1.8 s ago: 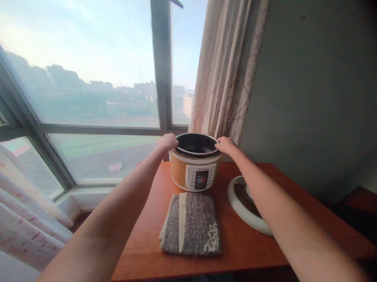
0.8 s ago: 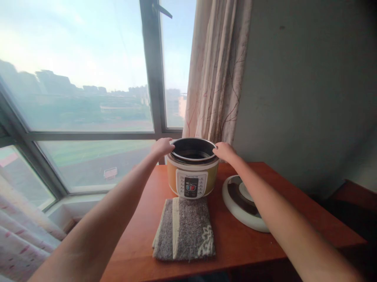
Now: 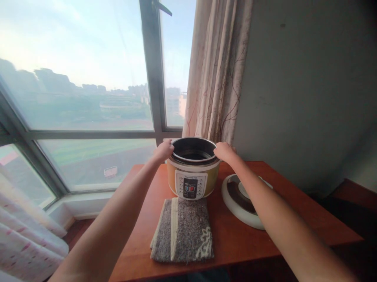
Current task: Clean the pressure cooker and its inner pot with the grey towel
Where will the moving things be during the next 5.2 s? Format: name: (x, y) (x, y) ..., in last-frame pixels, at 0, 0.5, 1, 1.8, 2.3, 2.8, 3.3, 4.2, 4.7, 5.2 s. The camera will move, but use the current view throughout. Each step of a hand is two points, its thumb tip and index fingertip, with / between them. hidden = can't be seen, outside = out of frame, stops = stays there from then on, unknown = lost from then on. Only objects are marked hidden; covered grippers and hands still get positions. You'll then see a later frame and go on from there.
white and brown cooker lid: (249, 201) (249, 201) (252, 200) (257, 199) (253, 157) (194, 146) (191, 151) (191, 151) stops
left hand: (171, 147)/(174, 142) (171, 145)/(169, 140) (163, 165)/(164, 163) (165, 169)/(166, 166) unknown
right hand: (216, 150)/(216, 150) (219, 149)/(222, 143) (246, 183)/(246, 179) (255, 179)/(257, 177) (254, 136)/(257, 133) (191, 130)/(196, 126) (183, 135)/(189, 133) (184, 135)/(191, 135) (185, 136)/(190, 135) (227, 143)/(227, 151)

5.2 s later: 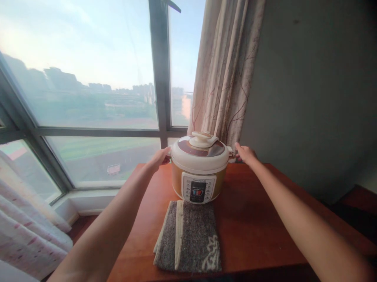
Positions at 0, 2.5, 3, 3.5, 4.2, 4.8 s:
white and brown cooker lid: (200, 152) (274, 164) stops
gold and white pressure cooker body: (199, 183) (261, 197) stops
grey patterned towel: (188, 236) (188, 236) (198, 232) (197, 233) (195, 228) (194, 235)
left hand: (172, 148)/(170, 152) (187, 212)/(190, 209) (192, 219)/(196, 209) (182, 211)/(186, 210) (189, 263)/(204, 248) (193, 216)/(196, 220)
right hand: (235, 143)/(234, 152) (301, 197)/(292, 192) (208, 215)/(204, 204) (210, 215)/(206, 205) (205, 270)/(200, 247) (209, 232)/(208, 221)

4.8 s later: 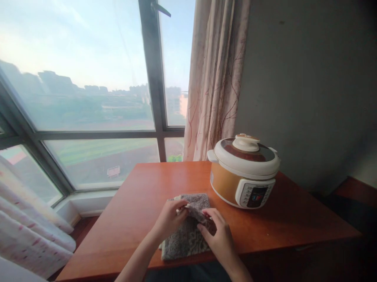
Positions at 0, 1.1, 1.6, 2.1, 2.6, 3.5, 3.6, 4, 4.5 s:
grey patterned towel: (187, 226) (185, 198) (186, 178) (183, 167) (180, 167) (180, 169) (181, 169) (182, 167) (185, 171)
left hand: (187, 209)/(190, 213) (143, 153)/(144, 152) (130, 141)/(130, 145) (133, 133)/(130, 129) (131, 129)/(130, 125) (132, 133)/(131, 127) (131, 132)/(129, 128) (132, 134)/(129, 130) (135, 138)/(132, 133)
right hand: (202, 223)/(201, 214) (232, 175)/(227, 176) (234, 135)/(233, 139) (232, 127)/(230, 125) (232, 126)/(232, 121) (232, 131)/(233, 126) (235, 129)/(235, 125) (237, 125)/(235, 125) (236, 128)/(235, 125)

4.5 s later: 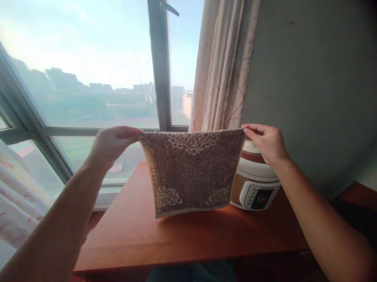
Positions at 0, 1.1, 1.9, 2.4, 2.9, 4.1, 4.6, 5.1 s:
grey patterned towel: (192, 171) (191, 188) (197, 200) (196, 200) (191, 195) (198, 173) (201, 185) (192, 198)
left hand: (144, 136)/(141, 132) (169, 135)/(164, 137) (206, 147)/(199, 146) (206, 153)/(196, 148) (190, 143)/(186, 141) (176, 135)/(178, 131) (168, 130)/(170, 122) (176, 159)/(176, 159)
right hand: (243, 130)/(242, 126) (225, 135)/(228, 135) (196, 147)/(203, 146) (201, 152)/(197, 146) (201, 165)/(200, 158) (219, 130)/(222, 129) (235, 128)/(239, 119) (204, 156)/(201, 155)

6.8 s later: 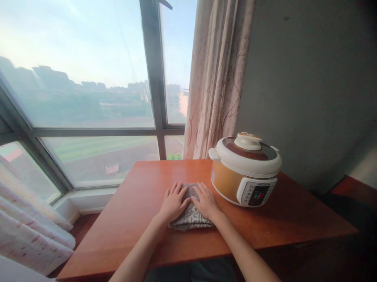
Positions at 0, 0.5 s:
grey patterned towel: (191, 208) (193, 228)
left hand: (188, 199)/(189, 187) (188, 218)/(187, 202)
right hand: (193, 198)/(193, 187) (197, 214)/(193, 202)

